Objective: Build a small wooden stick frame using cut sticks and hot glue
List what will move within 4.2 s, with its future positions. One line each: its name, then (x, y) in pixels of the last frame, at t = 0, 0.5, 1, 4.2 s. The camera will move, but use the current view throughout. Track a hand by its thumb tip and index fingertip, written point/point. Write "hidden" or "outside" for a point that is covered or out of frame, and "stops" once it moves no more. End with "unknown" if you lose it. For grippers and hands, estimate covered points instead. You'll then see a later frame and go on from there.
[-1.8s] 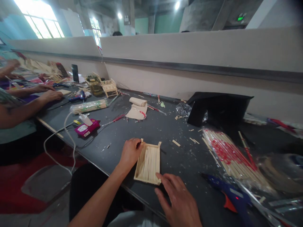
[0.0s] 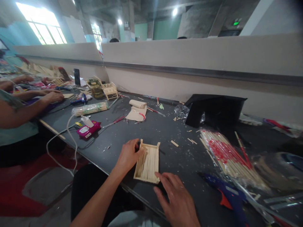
small slatted wooden stick frame: (148, 163) (149, 163) (153, 159) (155, 157)
left hand: (142, 148)/(141, 144) (142, 182)/(141, 167) (149, 179)/(153, 174) (140, 172)/(142, 169)
right hand: (158, 186)/(155, 175) (184, 195)/(178, 189) (194, 153)/(191, 152) (232, 209)/(209, 198)

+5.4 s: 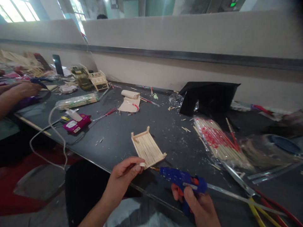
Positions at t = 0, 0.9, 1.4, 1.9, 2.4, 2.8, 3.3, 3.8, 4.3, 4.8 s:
small slatted wooden stick frame: (148, 148) (148, 148) (148, 148) (148, 148) (148, 148) (148, 148) (164, 151) (175, 154) stops
blue hot glue gun: (186, 182) (182, 180) (180, 179) (181, 180) (182, 182) (182, 181) (208, 182) (228, 188) (217, 185) (215, 185)
short cut wooden stick piece: (142, 165) (145, 166) (145, 166) (145, 166) (146, 166) (146, 166) (155, 144) (172, 151) (171, 156) (170, 157)
left hand: (141, 167)/(144, 163) (144, 167)/(147, 164) (144, 168)/(147, 163) (145, 167)/(146, 163) (145, 168)/(147, 164) (145, 168)/(148, 164) (155, 145)/(155, 142) (170, 152)/(173, 150) (168, 157)/(173, 155) (167, 158)/(173, 157)
right hand: (185, 185)/(176, 198) (181, 184)/(175, 196) (180, 183)/(175, 192) (181, 184)/(176, 192) (181, 187)/(176, 194) (182, 186)/(174, 189) (207, 186)/(194, 195) (227, 191)/(211, 203) (214, 190)/(206, 204) unknown

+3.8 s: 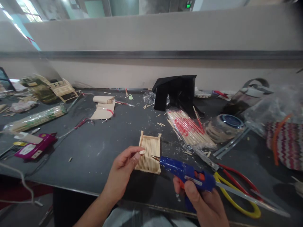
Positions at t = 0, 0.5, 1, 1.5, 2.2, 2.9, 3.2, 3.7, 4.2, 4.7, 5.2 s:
blue hot glue gun: (189, 175) (183, 175) (182, 175) (181, 174) (188, 172) (210, 130) (197, 147) (180, 170) (163, 180) (179, 174) (168, 177)
short cut wooden stick piece: (142, 153) (141, 159) (140, 160) (140, 161) (126, 161) (126, 164) (125, 163) (124, 163) (123, 165) (119, 181) (130, 216)
left hand: (140, 154)/(143, 151) (138, 160)/(143, 157) (138, 161)/(143, 159) (138, 162)/(144, 160) (125, 162)/(127, 159) (127, 164)/(125, 162) (128, 165)/(125, 162) (126, 165)/(125, 159) (121, 165)/(124, 160) (117, 175)/(121, 178) (130, 211)/(137, 209)
right hand: (186, 179)/(179, 193) (178, 181)/(177, 195) unknown

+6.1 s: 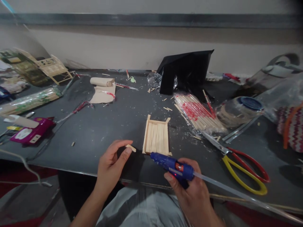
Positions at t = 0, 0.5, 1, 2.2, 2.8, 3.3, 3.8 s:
blue hot glue gun: (173, 167) (170, 165) (170, 164) (171, 165) (176, 166) (195, 164) (209, 164)
short cut wooden stick piece: (131, 148) (133, 148) (133, 149) (138, 149) (138, 150) (141, 150) (143, 149)
left hand: (131, 148)/(132, 144) (132, 149)/(134, 144) (133, 149)/(135, 144) (136, 150)/(139, 144) (137, 151)/(139, 147) (139, 153)/(142, 148) (142, 152)/(146, 147)
right hand: (169, 170)/(177, 163) (168, 169)/(174, 162) (167, 169)/(174, 162) (168, 168)/(174, 162) (173, 171)/(178, 164) (185, 168)/(190, 161) (198, 167)/(200, 162)

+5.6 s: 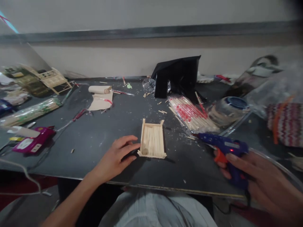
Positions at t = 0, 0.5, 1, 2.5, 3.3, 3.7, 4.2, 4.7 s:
small slatted wooden stick frame: (152, 140) (154, 140) (148, 140) (157, 138) (166, 136) stops
short cut wooden stick piece: (140, 153) (140, 153) (142, 158) (153, 158) (162, 153) stops
left hand: (133, 154)/(142, 147) (139, 149)/(146, 151) (141, 155)/(144, 156) (151, 154)/(152, 155) (159, 151)/(162, 152) stops

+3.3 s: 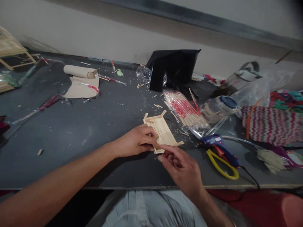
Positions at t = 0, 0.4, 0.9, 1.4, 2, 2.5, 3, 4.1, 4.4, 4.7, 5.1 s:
left hand: (156, 149)/(159, 150) (156, 150)/(159, 150) (156, 149)/(159, 150) (156, 149)/(158, 150) (155, 148)/(161, 148) (156, 148)/(158, 149) (153, 147)/(161, 143) (161, 156)/(163, 147) (163, 154)/(163, 149) stops
right hand: (161, 157)/(158, 148) (160, 154)/(157, 151) (162, 153)/(157, 151) (160, 153)/(157, 151) (160, 154)/(157, 151) (159, 152)/(156, 152) (160, 153)/(156, 145) (173, 162)/(167, 158) (170, 158)/(163, 151) stops

